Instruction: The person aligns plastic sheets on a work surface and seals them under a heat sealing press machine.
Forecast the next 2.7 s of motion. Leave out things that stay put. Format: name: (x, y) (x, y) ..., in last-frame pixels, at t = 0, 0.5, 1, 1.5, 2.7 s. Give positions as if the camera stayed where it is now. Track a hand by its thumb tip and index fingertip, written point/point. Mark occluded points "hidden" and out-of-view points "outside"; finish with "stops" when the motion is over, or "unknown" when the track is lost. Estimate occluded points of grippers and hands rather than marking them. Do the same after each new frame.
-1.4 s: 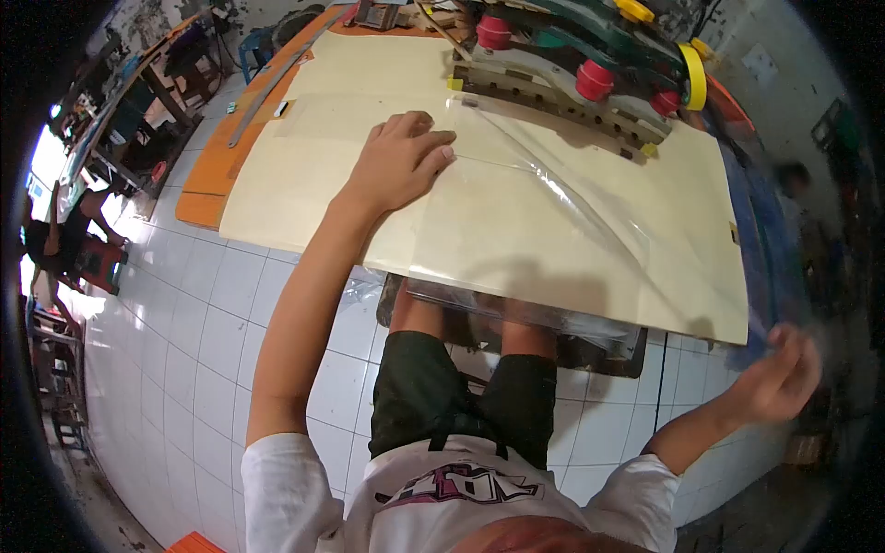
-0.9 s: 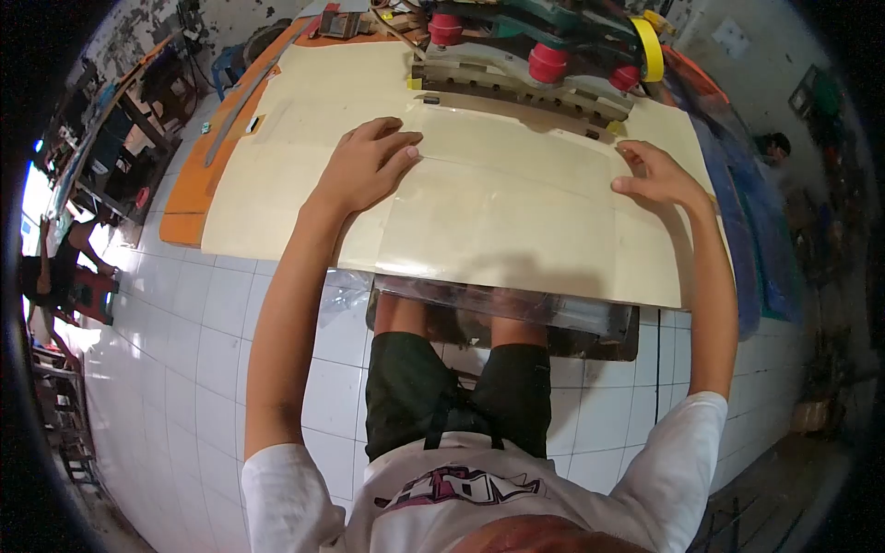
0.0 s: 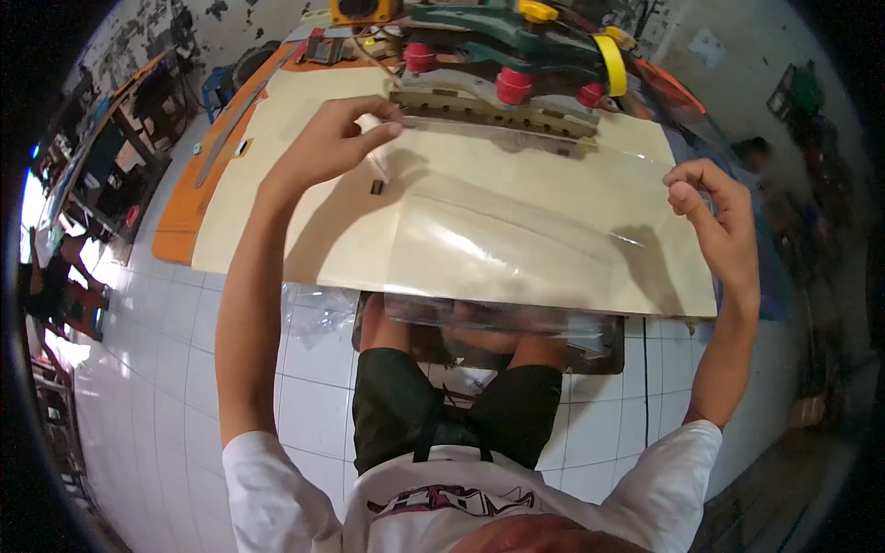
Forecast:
clear plastic sheet: (512, 221) (529, 220) (554, 234) (524, 229) (529, 242)
left hand: (397, 129)/(389, 128) (381, 97)/(367, 116) (378, 94)/(364, 118) (385, 128)/(384, 131) (467, 228)/(465, 199)
right hand: (673, 187)/(673, 187) (717, 191)/(701, 206) (711, 202)/(698, 200) (702, 185)/(699, 186) (691, 213)/(695, 207)

